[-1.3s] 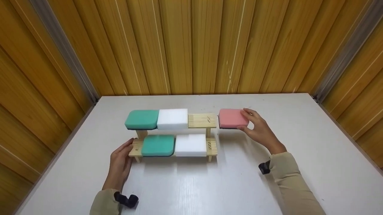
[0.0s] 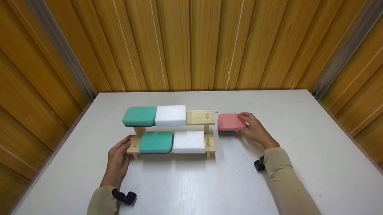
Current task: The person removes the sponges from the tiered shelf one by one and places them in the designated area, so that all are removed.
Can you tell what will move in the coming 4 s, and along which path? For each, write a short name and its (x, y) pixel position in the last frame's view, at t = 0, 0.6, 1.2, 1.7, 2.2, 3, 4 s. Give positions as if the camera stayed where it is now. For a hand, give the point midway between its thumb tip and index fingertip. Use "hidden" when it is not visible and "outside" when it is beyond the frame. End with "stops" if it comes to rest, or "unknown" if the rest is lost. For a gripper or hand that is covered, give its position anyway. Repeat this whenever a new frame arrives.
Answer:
right hand: (241, 124) (240, 125) (239, 127) (240, 127) (239, 127) (240, 121) (231, 112)

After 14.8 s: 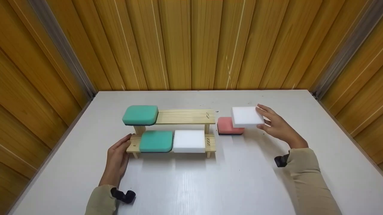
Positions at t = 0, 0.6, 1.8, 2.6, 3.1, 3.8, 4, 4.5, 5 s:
white sponge: (247, 116) (251, 118) (257, 120) (259, 122) (259, 123) stops
right hand: (261, 120) (264, 120) (270, 122) (272, 124) (272, 125) (271, 125) (271, 126) stops

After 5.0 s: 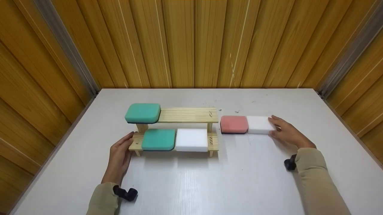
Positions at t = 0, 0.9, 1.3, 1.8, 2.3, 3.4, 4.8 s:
right hand: (273, 127) (273, 123) (271, 120) (268, 117) (262, 117) (245, 121) (221, 133)

